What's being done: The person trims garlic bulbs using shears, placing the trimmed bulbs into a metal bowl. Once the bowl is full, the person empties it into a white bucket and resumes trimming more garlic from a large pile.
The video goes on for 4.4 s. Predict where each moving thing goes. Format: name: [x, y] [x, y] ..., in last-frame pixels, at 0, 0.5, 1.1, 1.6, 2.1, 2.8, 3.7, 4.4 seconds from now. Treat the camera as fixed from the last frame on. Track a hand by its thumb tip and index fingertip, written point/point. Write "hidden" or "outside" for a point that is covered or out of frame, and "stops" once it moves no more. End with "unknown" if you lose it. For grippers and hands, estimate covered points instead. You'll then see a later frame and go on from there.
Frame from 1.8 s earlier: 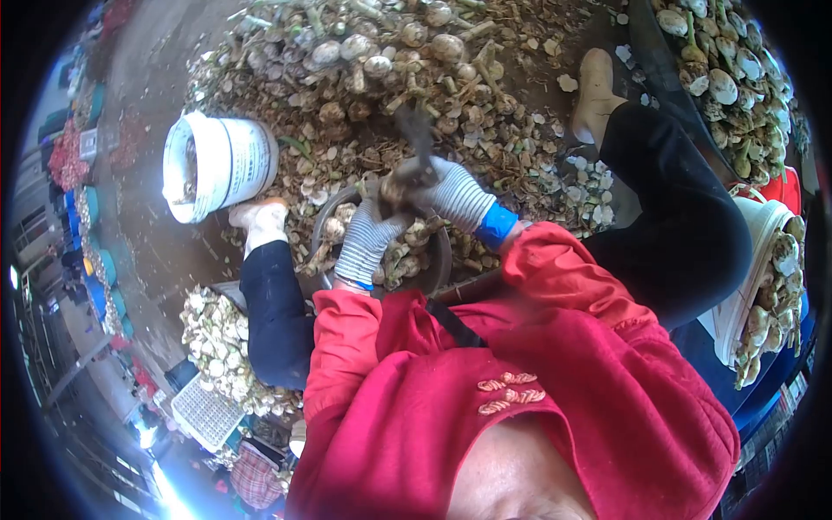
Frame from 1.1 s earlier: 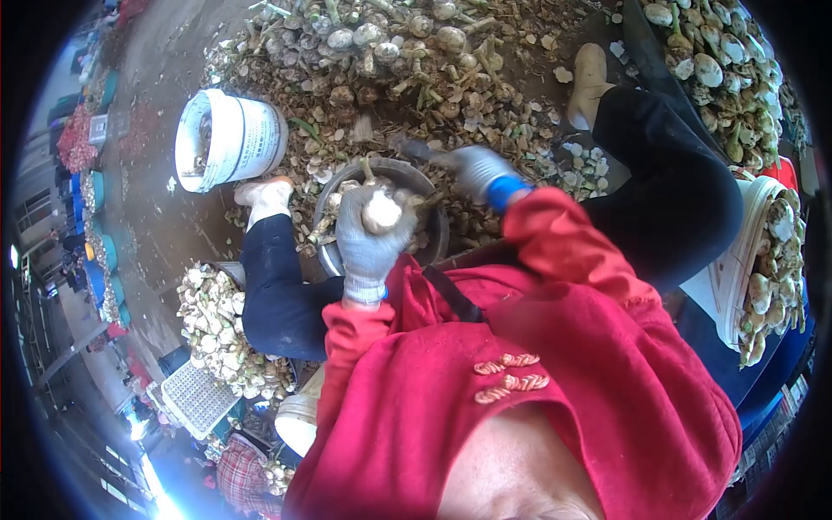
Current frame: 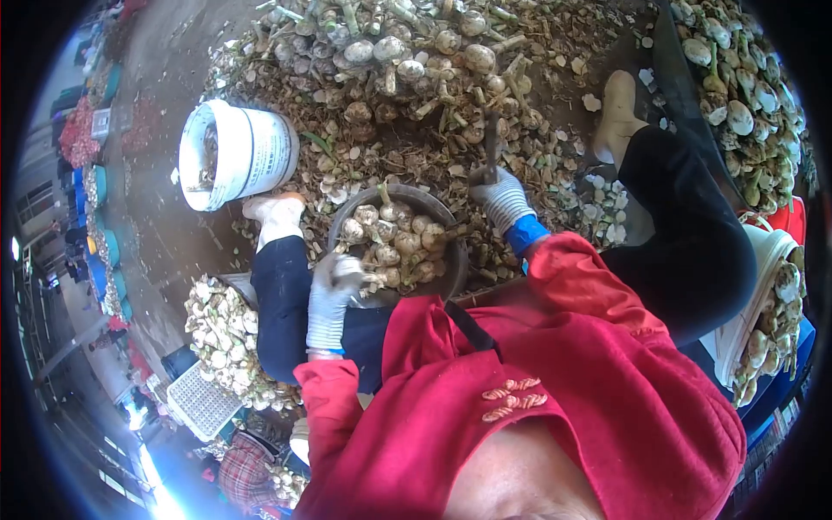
metal garlic trimming shears: [491, 146] [470, 151] [454, 158] [416, 261] [474, 148] [490, 149] [476, 141] [475, 140]
garlic bulb: [358, 113] [366, 114] [393, 225] [400, 239] [369, 266] [365, 280] hidden hidden
reddish garlic bulb: hidden hidden [386, 140] [386, 140] [386, 140] [386, 140] [349, 140] hidden
left hand: [355, 275]/[343, 255] [376, 118]/[367, 108] [417, 242]/[388, 207] [427, 263]/[397, 232] [398, 277]/[356, 243] [380, 283]/[361, 262] [364, 161]/[337, 132] [249, 126]/[257, 124]
right hand: [467, 193]/[468, 182] [451, 193]/[451, 180] [434, 215]/[428, 193] [445, 245]/[441, 230] [481, 181]/[477, 175] [475, 197]/[474, 188] [452, 188]/[453, 179] [449, 191]/[451, 179]

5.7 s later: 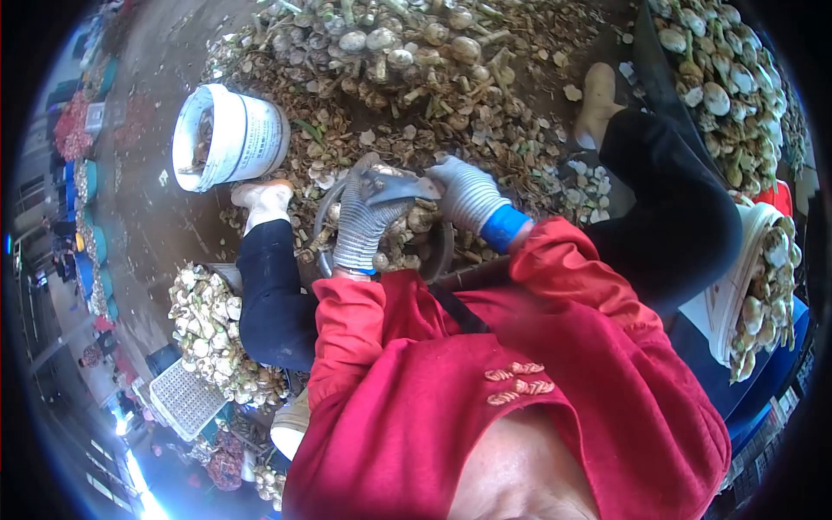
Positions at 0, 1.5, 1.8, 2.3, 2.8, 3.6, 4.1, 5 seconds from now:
metal garlic trimming shears: [403, 190] [467, 141] [461, 130] [451, 125] [398, 203] [423, 184] [427, 208] [453, 138]
garlic bulb: [381, 182] [368, 228] hidden hidden hidden hidden hidden hidden
garlic bulb: hidden hidden [359, 98] [399, 144] [376, 212] [344, 206] [319, 197] hidden
left hand: [403, 201]/[382, 168] [355, 223]/[339, 211] [380, 98]/[356, 96] [394, 138]/[377, 129] [392, 227]/[377, 195] [351, 211]/[352, 191] [310, 205]/[320, 170] [397, 42]/[373, 32]
right hand: [432, 193]/[434, 182] [456, 173]/[454, 164] [441, 166]/[444, 161] [421, 152]/[422, 137] [427, 208]/[419, 193] [432, 213]/[427, 206] [446, 233]/[438, 224] [433, 162]/[436, 153]

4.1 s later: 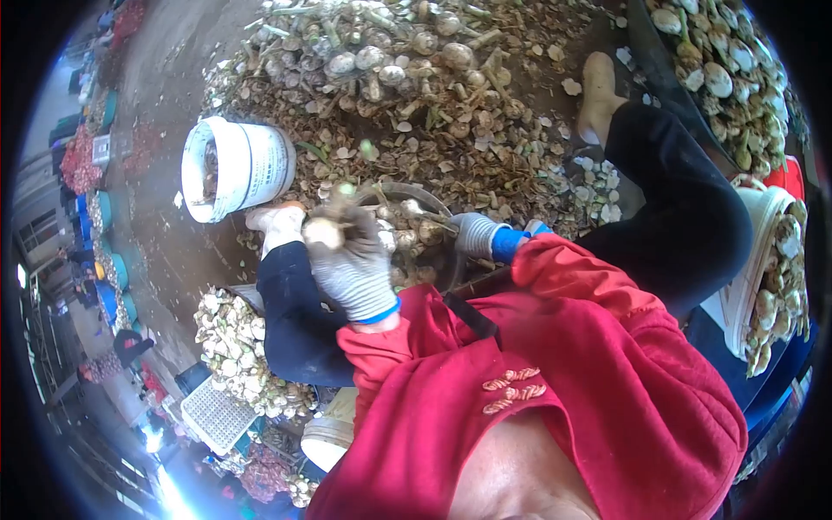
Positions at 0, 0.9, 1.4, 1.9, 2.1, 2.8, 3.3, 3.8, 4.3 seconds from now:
metal garlic trimming shears: [435, 221] [453, 150] [398, 230] [482, 142] [421, 197] [454, 162] [440, 154] [392, 217] [419, 194]
garlic bulb: [370, 57] [365, 69] [377, 209] [371, 247] [334, 220] [390, 272] [390, 272] hidden hidden
garlic bulb: hidden hidden hidden hidden hidden hidden [354, 135] [374, 198] [379, 236]
left hand: [315, 244]/[321, 206] [386, 58]/[361, 50] [408, 228]/[376, 191] [406, 272]/[351, 239] [334, 245]/[343, 214] [346, 233]/[328, 218] [363, 140]/[351, 125] [386, 203]/[379, 184] [413, 238]/[374, 219]
right hand: [456, 244]/[447, 236] [436, 177]/[438, 167] [437, 227]/[428, 215] [482, 173]/[475, 170] [434, 205]/[431, 200] [447, 198]/[444, 188] [433, 193]/[434, 181] [430, 210]/[422, 203] [477, 207]/[473, 199]

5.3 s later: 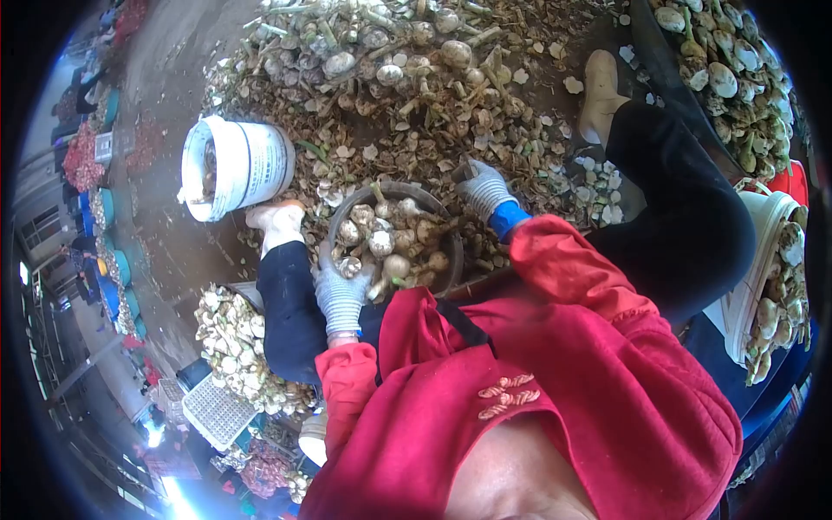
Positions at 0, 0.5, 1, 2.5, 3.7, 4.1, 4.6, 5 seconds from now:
metal garlic trimming shears: [465, 153] [463, 137] [403, 194] [457, 168] [423, 138] [407, 241] [430, 190] [425, 206]
garlic bulb: hidden [397, 77] [360, 226] [346, 263] hidden hidden hidden hidden
garlic bulb: [339, 64] [339, 64] [339, 64] [339, 64] [405, 204] [390, 221] [403, 249] [331, 229]
left hand: [357, 268]/[324, 247] [398, 83]/[400, 63] [357, 233]/[361, 220] [363, 270]/[348, 250] [419, 231]/[386, 189] [419, 252]/[383, 214] [434, 270]/[399, 228] [329, 242]/[330, 220]
right hand: [457, 188]/[454, 176] [443, 175]/[445, 165] [421, 202]/[423, 193] [454, 202]/[452, 191] [410, 193]/[406, 187] [442, 234]/[433, 226] [468, 212]/[465, 206] [433, 228]/[429, 220]

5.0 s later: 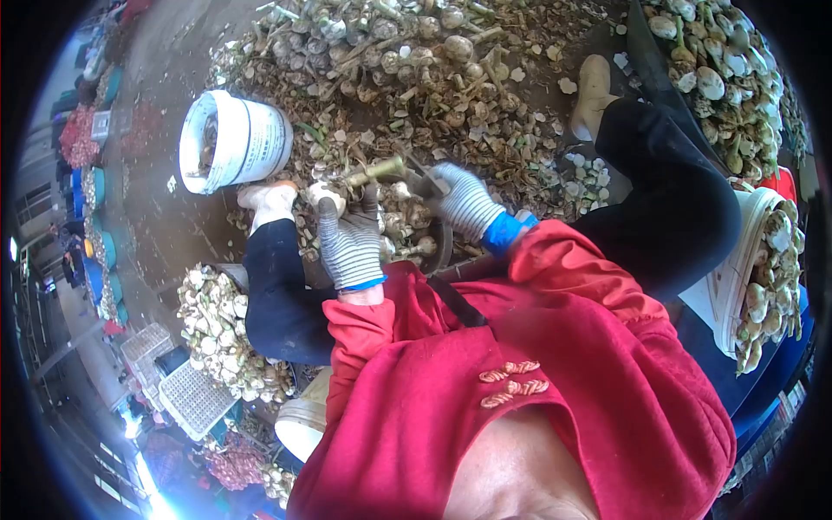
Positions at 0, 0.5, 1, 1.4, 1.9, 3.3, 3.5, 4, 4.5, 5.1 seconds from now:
metal garlic trimming shears: [421, 178] [438, 189] [445, 179] [446, 125] [171, 181] [238, 63] hidden hidden hidden [532, 93]
round metal bowl: [385, 229] [385, 229] [382, 227] [377, 218] [195, 318] [107, 248] [244, 36] [319, 11] [418, 186] [401, 197]
garlic bulb: [326, 199] [308, 198] hidden hidden hidden hidden hidden hidden hidden hidden
left hand: [326, 201]/[328, 184] [309, 202]/[310, 169] [316, 230]/[311, 238] [312, 232]/[320, 245] [177, 376]/[169, 377] [196, 471]/[182, 461] [213, 468]/[197, 450] [158, 402]/[154, 366] [290, 147]/[290, 140] [462, 17]/[446, 7]
right hand: [427, 200]/[424, 192] [452, 201]/[448, 191] [454, 222]/[453, 214] [438, 181]/[430, 169] [224, 243]/[214, 241] [208, 159]/[219, 130] outside outside [475, 160]/[476, 154] [484, 110]/[483, 108]

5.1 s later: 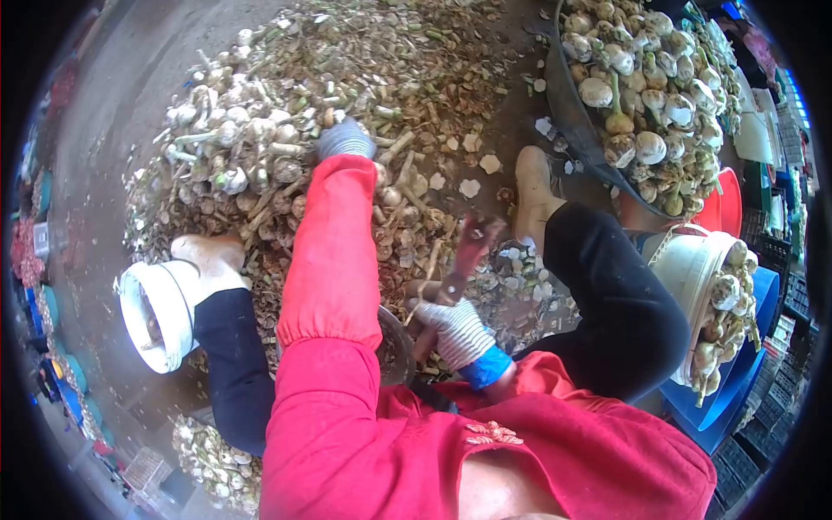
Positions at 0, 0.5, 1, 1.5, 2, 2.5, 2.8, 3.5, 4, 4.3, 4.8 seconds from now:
metal garlic trimming shears: [463, 263] [437, 279] [385, 373] [381, 398] [423, 303] [422, 298] [445, 259] [443, 258] [378, 377] [376, 398] [417, 287]
garlic bulb: [333, 120] [382, 324] [359, 379] [366, 366] [321, 415] [337, 406] [384, 346] stops
garlic bulb: hidden hidden hidden hidden hidden hidden hidden [342, 285] [360, 391] [361, 367] [336, 417]
left hand: [367, 141]/[348, 128] [398, 347]/[375, 309] [396, 402]/[352, 371] [400, 389]/[364, 372] [333, 434]/[324, 407] [324, 433]/[344, 401] [355, 333]/[324, 320] [352, 330]/[333, 305] [390, 394]/[362, 370] [384, 380]/[369, 370] [349, 426]/[325, 398]
right hand: [417, 306]/[415, 290] [405, 333]/[396, 303] [415, 374]/[412, 360] [411, 384]/[409, 371] [423, 323]/[423, 315] [419, 325]/[418, 318] [424, 309]/[425, 293] [409, 304]/[401, 286] [407, 380]/[397, 367] [409, 385]/[403, 374] [423, 314]/[420, 307]

